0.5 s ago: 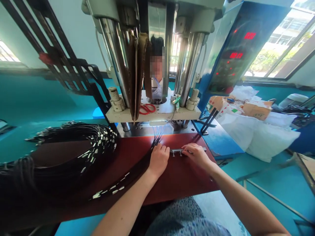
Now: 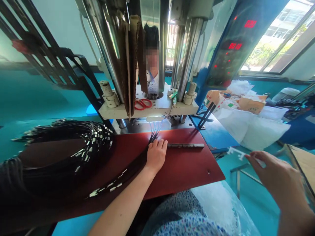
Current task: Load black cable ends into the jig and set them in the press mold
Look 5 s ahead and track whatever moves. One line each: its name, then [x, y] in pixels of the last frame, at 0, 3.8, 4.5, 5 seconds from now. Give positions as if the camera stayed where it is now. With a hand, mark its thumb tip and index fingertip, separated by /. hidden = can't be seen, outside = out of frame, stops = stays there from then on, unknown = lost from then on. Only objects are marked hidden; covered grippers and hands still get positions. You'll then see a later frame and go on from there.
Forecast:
dark metal jig bar: [182, 146] [189, 148] stops
bunch of black cables with metal plugs: hidden [108, 230] [127, 160] [133, 162]
left hand: [164, 147]/[167, 141] [113, 220]/[124, 211] [182, 168]/[180, 171] [187, 159]/[184, 163]
right hand: [246, 154]/[247, 153] [173, 222]/[159, 194] [180, 157]/[173, 147] [179, 141]/[171, 139]

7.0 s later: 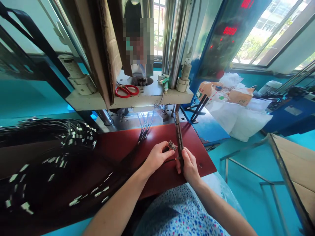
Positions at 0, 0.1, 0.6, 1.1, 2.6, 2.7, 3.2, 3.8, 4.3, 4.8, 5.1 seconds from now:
dark metal jig bar: [180, 141] [179, 141] [174, 140] [177, 141] [171, 141] [172, 141] [169, 142] [168, 143] [169, 143] [164, 145] [166, 145]
bunch of black cables with metal plugs: [121, 178] [120, 177] [117, 166] [117, 165] [113, 166] [113, 166] [113, 167] [112, 166] [113, 167] [111, 170] [111, 171]
left hand: [175, 151]/[175, 150] [175, 151]/[175, 152] [175, 153]/[175, 154] [174, 149]/[173, 152] [173, 146]/[171, 149] [172, 146]/[171, 149] [169, 142]/[169, 144] [168, 141]/[165, 147] [162, 135]/[159, 139] [161, 137]/[159, 143] [157, 133]/[155, 138]
right hand: [183, 149]/[176, 151] [183, 149]/[176, 151] [178, 151]/[172, 149] [181, 150]/[177, 144] [178, 152]/[174, 145] [179, 151]/[174, 145] [177, 152]/[173, 145] [177, 153]/[172, 147] [178, 152]/[174, 146] [174, 154]/[170, 147] [176, 153]/[172, 147]

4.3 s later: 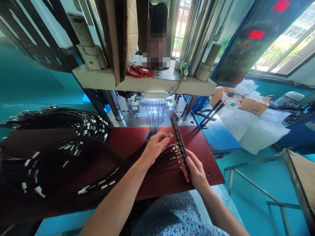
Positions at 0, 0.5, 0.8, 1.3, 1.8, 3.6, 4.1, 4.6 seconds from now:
dark metal jig bar: [180, 146] [176, 148] [178, 148] [175, 148] [173, 151] [177, 165] stops
bunch of black cables with metal plugs: [122, 163] [117, 165] [115, 168] [114, 168] [111, 175] [95, 148] stops
bunch of black cables with metal plugs: [137, 157] [137, 157] [137, 157] [137, 157] [137, 157] [149, 132] [160, 131] [171, 142]
left hand: [172, 137]/[169, 141] [172, 139]/[168, 144] [168, 135]/[165, 139] [168, 139]/[166, 143] [164, 139]/[164, 142] [159, 114]/[158, 113] [161, 111]/[166, 111] [171, 123]/[174, 124]
right hand: [187, 156]/[182, 150] [182, 159]/[177, 150] [185, 157]/[180, 150] [183, 159]/[178, 151] [176, 165]/[174, 156] unknown

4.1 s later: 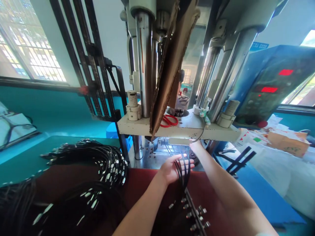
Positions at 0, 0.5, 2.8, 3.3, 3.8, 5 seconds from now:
dark metal jig bar: [195, 213] [195, 213] [195, 213] [195, 213] [195, 213] [198, 231]
dark metal jig bar: hidden [180, 149] [197, 176] stops
bunch of black cables with metal plugs: [116, 210] [116, 210] [116, 210] [116, 210] [116, 210] outside
bunch of black cables with metal plugs: [184, 184] [197, 202] [186, 198] [182, 192] [182, 194] [100, 154]
left hand: [181, 155]/[187, 155] [193, 171]/[197, 174] [186, 174]/[188, 178] [182, 169]/[185, 169] [181, 169]/[185, 172] [100, 137]/[95, 135]
right hand: [187, 131]/[185, 135] [202, 144]/[199, 146] unknown

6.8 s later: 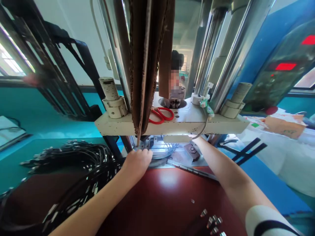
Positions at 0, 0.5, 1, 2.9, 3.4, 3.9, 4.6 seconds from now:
bunch of black cables with metal plugs: [129, 164] [139, 167] [142, 164] [139, 166] [142, 170] [142, 170] [149, 169]
left hand: [145, 156]/[147, 159] [155, 163]/[157, 164] [167, 153]/[169, 144] [171, 144]/[170, 140] unknown

